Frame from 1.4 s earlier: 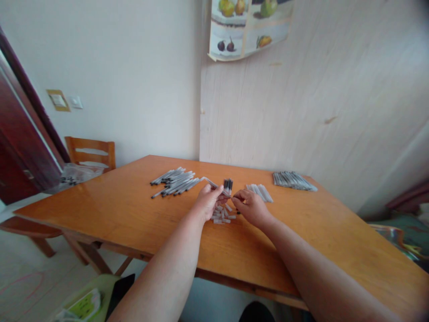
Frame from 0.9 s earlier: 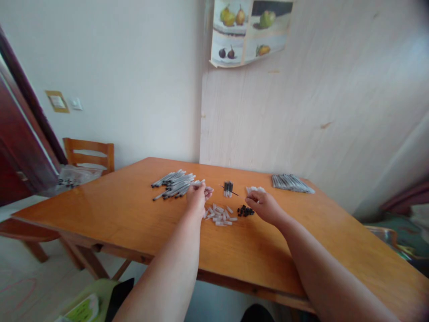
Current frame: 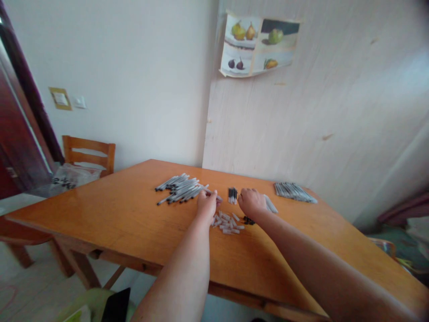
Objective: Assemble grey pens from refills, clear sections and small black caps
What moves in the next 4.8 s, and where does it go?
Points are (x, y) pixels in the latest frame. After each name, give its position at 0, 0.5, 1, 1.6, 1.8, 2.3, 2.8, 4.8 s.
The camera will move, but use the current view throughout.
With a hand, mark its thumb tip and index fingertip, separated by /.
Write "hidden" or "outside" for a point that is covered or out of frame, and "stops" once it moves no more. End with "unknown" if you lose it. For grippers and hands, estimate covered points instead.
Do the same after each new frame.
translucent grey pen barrel: (211, 194) (212, 194) (212, 195) (213, 190) (235, 185) (271, 198) (270, 201) hidden
left hand: (217, 190)/(213, 193) (217, 191)/(213, 193) (218, 190)/(215, 193) (221, 190)/(217, 194) (219, 189)/(216, 194) (218, 191)/(215, 194) (218, 191)/(214, 194) (196, 191)/(194, 189)
right hand: (241, 195)/(242, 198) (237, 196)/(239, 198) (235, 196)/(236, 198) (224, 198)/(226, 201) (242, 194)/(244, 198) (276, 204)/(278, 209) (273, 207)/(275, 209) (278, 191)/(275, 202)

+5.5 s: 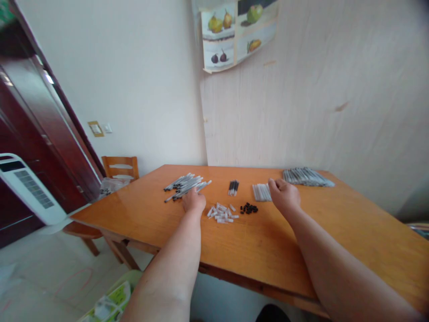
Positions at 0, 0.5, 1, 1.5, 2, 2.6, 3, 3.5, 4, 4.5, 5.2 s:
translucent grey pen barrel: hidden hidden (201, 192) (214, 181) (233, 188) (222, 187) (221, 187) (221, 187) (207, 184) stops
clear pen cap: hidden hidden (207, 184) (226, 173) (250, 188) (237, 200) (232, 200) (233, 198) (236, 199) (232, 208) (231, 208)
left hand: (201, 195)/(201, 190) (201, 195)/(200, 193) (201, 195)/(199, 196) (206, 188)/(206, 186) (219, 190)/(218, 188) (224, 189)/(226, 187) (223, 187)/(225, 188) (224, 185)/(224, 188) (208, 179)/(207, 184) (208, 180)/(206, 184) (211, 181)/(210, 184)
right hand: (270, 180)/(272, 192) (269, 181)/(270, 192) (267, 182)/(270, 194) (260, 182)/(262, 193) (250, 188)/(248, 192) (234, 199)/(235, 206) (230, 199)/(234, 207) (232, 199)/(235, 207) (236, 199)/(238, 207) (234, 209)/(238, 212) (231, 210)/(238, 214)

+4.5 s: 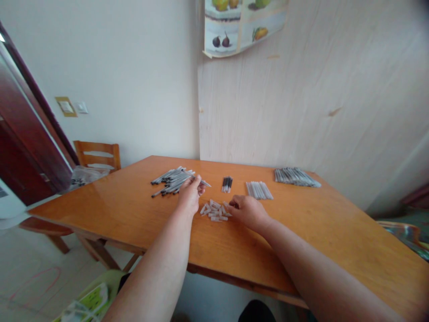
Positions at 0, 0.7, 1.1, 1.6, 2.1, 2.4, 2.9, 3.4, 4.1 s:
translucent grey pen barrel: (200, 182) (202, 183) (209, 184) (221, 185) (219, 180) (217, 182) stops
small black end cap: hidden hidden (207, 188) hidden hidden hidden (228, 195) stops
left hand: (202, 176)/(200, 180) (206, 176)/(204, 180) (216, 184)/(214, 180) (222, 192)/(225, 180) (222, 184)/(222, 180) (223, 184)/(222, 186) stops
right hand: (228, 207)/(232, 210) (226, 208)/(232, 212) (229, 195)/(234, 206) (225, 196)/(226, 207) (228, 196)/(230, 204) (228, 196)/(230, 204) (229, 197)/(229, 199) stops

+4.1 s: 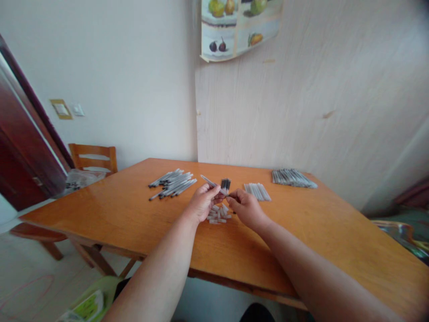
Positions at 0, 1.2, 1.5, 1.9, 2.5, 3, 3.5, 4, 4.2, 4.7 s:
translucent grey pen barrel: (213, 185) (212, 185) (213, 186) (212, 186) (211, 186) (209, 186) (209, 186) (210, 186) (212, 187) (199, 182)
small black end cap: (227, 196) (229, 196) (229, 197) (228, 198) (229, 196) (241, 196) (240, 204) hidden hidden hidden
left hand: (221, 187)/(219, 189) (221, 186)/(218, 189) (221, 186)/(219, 189) (221, 187)/(218, 189) (218, 185)/(216, 188) (213, 183)/(212, 187) (213, 184)/(211, 188) (216, 185)/(215, 188) (219, 186)/(218, 189) (205, 181)/(203, 184)
right hand: (228, 198)/(229, 201) (230, 197)/(229, 203) (228, 198)/(230, 200) (228, 199)/(230, 200) (230, 200)/(230, 200) (243, 198)/(243, 201) (242, 204)/(241, 206) (237, 194)/(239, 201) (232, 196)/(233, 203) (238, 200)/(240, 205)

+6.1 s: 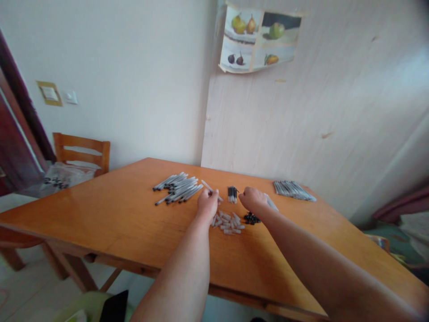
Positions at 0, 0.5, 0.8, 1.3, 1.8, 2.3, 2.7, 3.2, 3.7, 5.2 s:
translucent grey pen barrel: (212, 191) (213, 191) (213, 190) (213, 191) (214, 190) (213, 191) (213, 191) (216, 189) (266, 189) (273, 202)
right hand: (243, 195)/(245, 197) (238, 196)/(241, 199) (237, 193)/(238, 199) (243, 200)/(243, 203) (240, 198)/(238, 200) (239, 201)/(236, 202) (230, 197)/(229, 201) (225, 199)/(227, 203) (270, 199)/(272, 205) (281, 201)/(280, 207)

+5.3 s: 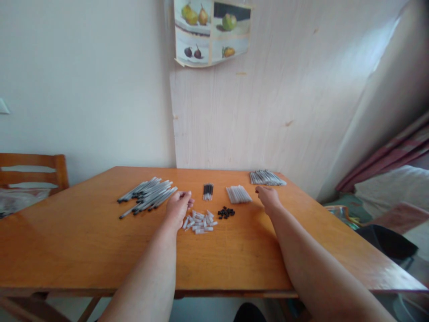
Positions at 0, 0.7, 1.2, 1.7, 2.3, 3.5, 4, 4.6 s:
grey pen with black end: hidden hidden hidden hidden (171, 202) (208, 185) (206, 186) (180, 176)
clear pen cap: hidden hidden hidden hidden (182, 194) (221, 197) (218, 199) (213, 207)
left hand: (192, 192)/(190, 197) (173, 191)/(172, 194) (158, 198)/(157, 196) (166, 205)/(162, 201) (170, 205)/(168, 206) (209, 188)/(211, 186) (209, 185)/(209, 186) (186, 175)/(184, 179)
right hand: (257, 189)/(255, 193) (260, 181)/(261, 186) (256, 181)/(258, 186) (255, 181)/(257, 186) (252, 183)/(253, 188) (219, 197)/(219, 205) (217, 199)/(218, 206) (212, 209)/(212, 210)

